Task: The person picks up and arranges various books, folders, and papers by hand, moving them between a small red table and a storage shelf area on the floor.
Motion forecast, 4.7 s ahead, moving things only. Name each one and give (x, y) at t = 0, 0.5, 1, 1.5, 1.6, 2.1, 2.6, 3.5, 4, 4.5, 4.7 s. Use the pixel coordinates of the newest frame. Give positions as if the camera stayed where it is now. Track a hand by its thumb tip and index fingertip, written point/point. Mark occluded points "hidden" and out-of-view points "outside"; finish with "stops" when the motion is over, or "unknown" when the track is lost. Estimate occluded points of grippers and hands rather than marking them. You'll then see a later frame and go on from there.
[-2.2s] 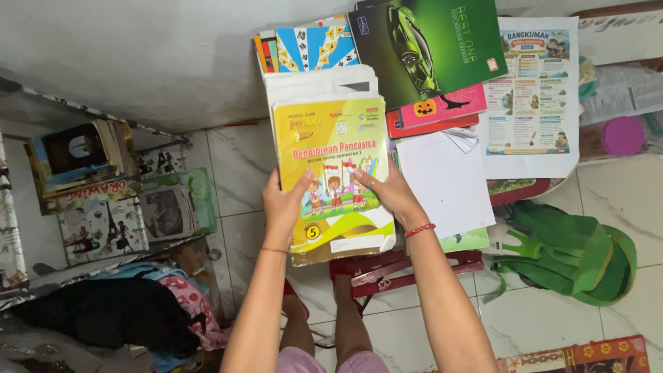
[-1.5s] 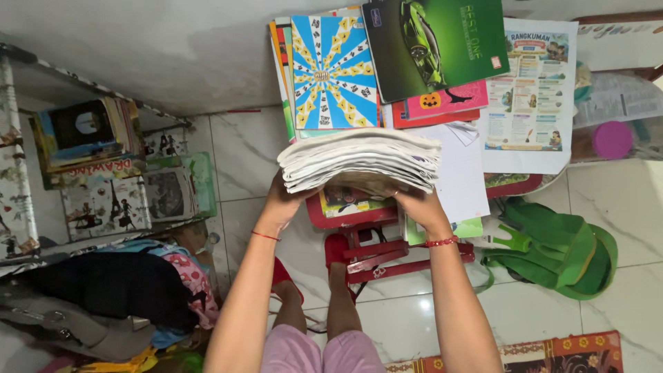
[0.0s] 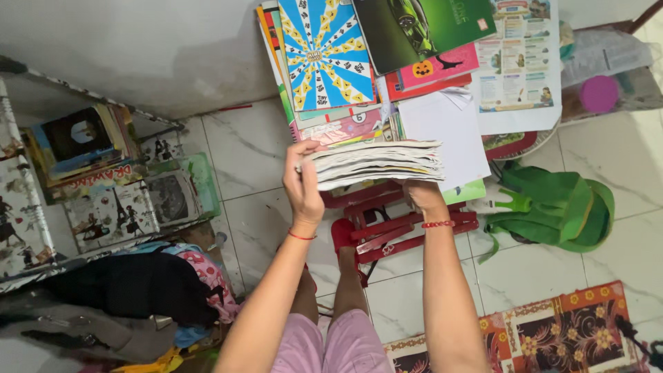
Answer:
stack of workbooks with yellow cover: (373, 166) (372, 181) (358, 184) (362, 182) (364, 182) (367, 145) (333, 146) (235, 181) (232, 173) (247, 163) (250, 166)
left hand: (315, 161)/(313, 146) (314, 171)/(323, 168) (322, 183)/(321, 176) (325, 182)/(323, 173) (324, 185)/(322, 173) (335, 185)/(325, 174) (311, 185)/(304, 168) (227, 217)/(230, 202) (233, 199)/(231, 188) (253, 184)/(251, 176) (255, 183)/(252, 177)
right hand: (391, 175)/(395, 153) (407, 169)/(404, 159) (395, 172)/(391, 164) (385, 172)/(383, 161) (387, 178)/(387, 165) (388, 182)/(383, 166) (371, 172)/(364, 158) (317, 156)/(284, 173) (273, 172)/(279, 164) (285, 158)/(283, 154) (285, 156)/(282, 153)

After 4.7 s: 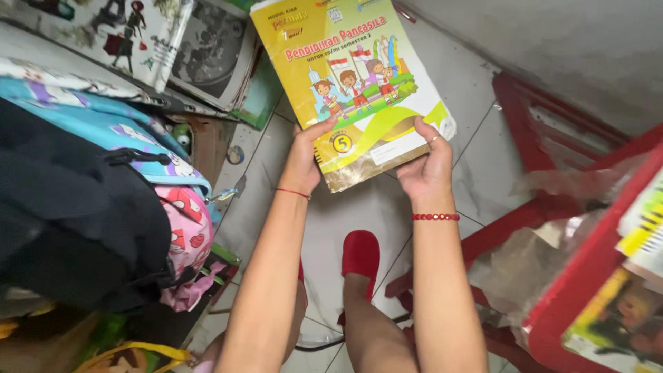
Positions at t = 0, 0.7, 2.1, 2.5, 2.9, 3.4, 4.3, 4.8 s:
stack of workbooks with yellow cover: (350, 83) (313, 102) (230, 82) (214, 90) (221, 91) (220, 98) outside outside
left hand: (334, 120)/(335, 103) (312, 108)/(308, 94) (230, 96)/(232, 83) (214, 116)/(209, 102) (214, 121)/(216, 113) (211, 128)/(224, 126) (253, 120)/(253, 115) (336, 80)/(332, 67)
right hand: (419, 122)/(412, 110) (374, 94)/(369, 85) (270, 43)/(260, 49) (225, 54)/(221, 52) (213, 60)/(213, 67) (206, 70)/(236, 74) (265, 52)/(261, 57) (352, 45)/(342, 52)

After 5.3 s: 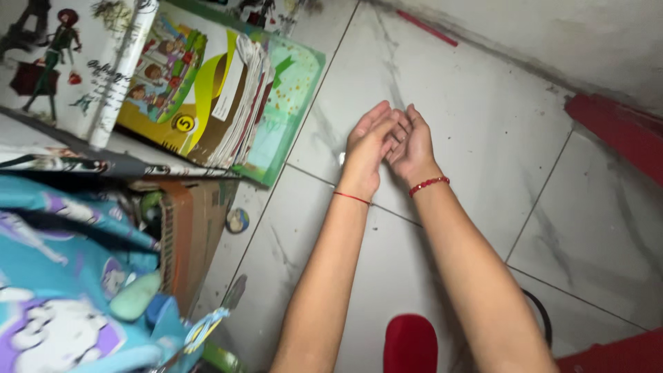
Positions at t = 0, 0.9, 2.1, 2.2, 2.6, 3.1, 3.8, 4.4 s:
left hand: (389, 117)/(384, 104) (450, 75)/(437, 54) unknown
right hand: (411, 106)/(390, 111) (554, 61)/(503, 61) unknown

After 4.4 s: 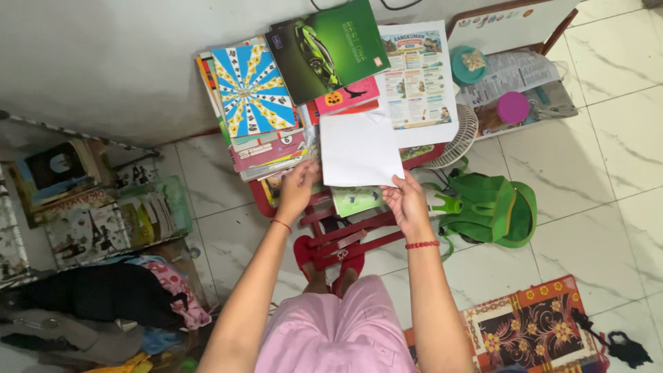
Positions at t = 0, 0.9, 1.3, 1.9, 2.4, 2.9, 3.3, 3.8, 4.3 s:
blank white paper: (359, 149) (348, 65) (336, 60) stops
green cartoon notebook: (357, 199) (357, 199) (360, 171) (351, 168) (360, 170) (344, 174) (348, 168) (426, 132) (411, 134)
left hand: (311, 168)/(314, 159) (315, 197)/(318, 193) (326, 200)/(326, 195) (339, 202)/(325, 193) (359, 194)/(354, 187) (343, 190)/(343, 184) (334, 189)/(341, 187) (332, 205)/(324, 197) (336, 206)/(321, 198)
right hand: (395, 177)/(391, 170) (336, 103)/(339, 102) (357, 120)/(349, 120) (376, 188)/(384, 186) (391, 180)/(387, 178) (354, 197)/(356, 184) (362, 188)/(363, 175) (439, 150)/(441, 137) (431, 153)/(440, 133)

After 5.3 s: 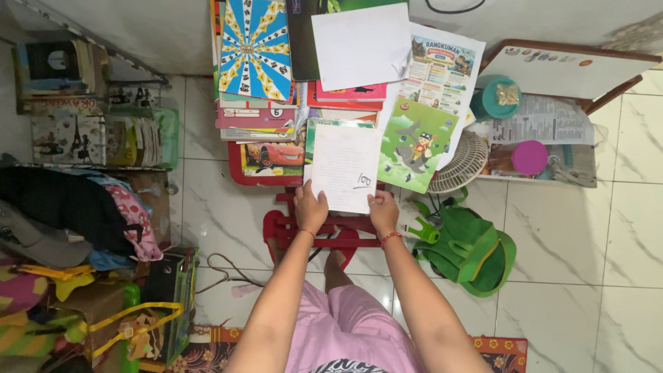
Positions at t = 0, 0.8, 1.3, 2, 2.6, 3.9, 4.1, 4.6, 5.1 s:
white lined booklet marked 100: (344, 168) (419, 152) (422, 148) (421, 151) (421, 151) (421, 151) (421, 151) (421, 151) hidden
motorcycle cover notebook: (311, 140) (311, 140) (311, 140) (341, 169) (344, 174) (284, 152) (307, 155) (385, 159) (435, 153)
left hand: (322, 194)/(310, 182) (333, 183)/(332, 174) (313, 193)/(303, 182) (311, 192)/(306, 185) (318, 201)/(319, 187) (286, 169)/(301, 168) (308, 173)/(322, 167) (384, 185)/(385, 162) (370, 181)/(372, 165)
right hand: (369, 197)/(374, 194) (431, 182)/(433, 177) (428, 178)/(432, 173) (365, 202)/(363, 194) (373, 209)/(371, 206) (276, 215)/(287, 189) (299, 217)/(316, 185) (391, 197)/(405, 174) (448, 179)/(453, 169)

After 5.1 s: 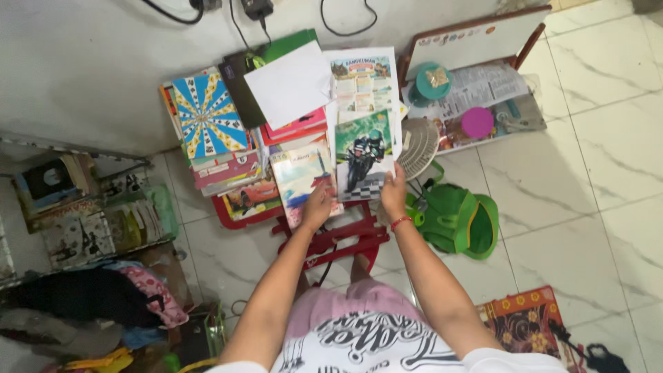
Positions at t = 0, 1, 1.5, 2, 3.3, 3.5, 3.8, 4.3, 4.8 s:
pagoda cover notebook: (305, 182) (305, 182) (298, 190) (294, 187) (298, 191) (301, 192) (307, 187) (324, 177) (361, 163)
left hand: (329, 194)/(327, 180) (298, 216)/(298, 209) (291, 225)/(288, 215) (290, 223)/(290, 220) (290, 217)/(290, 206) (293, 218)/(293, 206) (297, 215)/(297, 206) (309, 208)/(306, 196) (334, 194)/(334, 180)
right hand: (389, 171)/(392, 162) (377, 178)/(381, 173) (347, 212)/(349, 206) (335, 215)/(342, 204) (342, 191)/(336, 191) (345, 188)/(338, 186) (347, 185)/(341, 182) (365, 176)/(352, 176) (392, 177)/(389, 168)

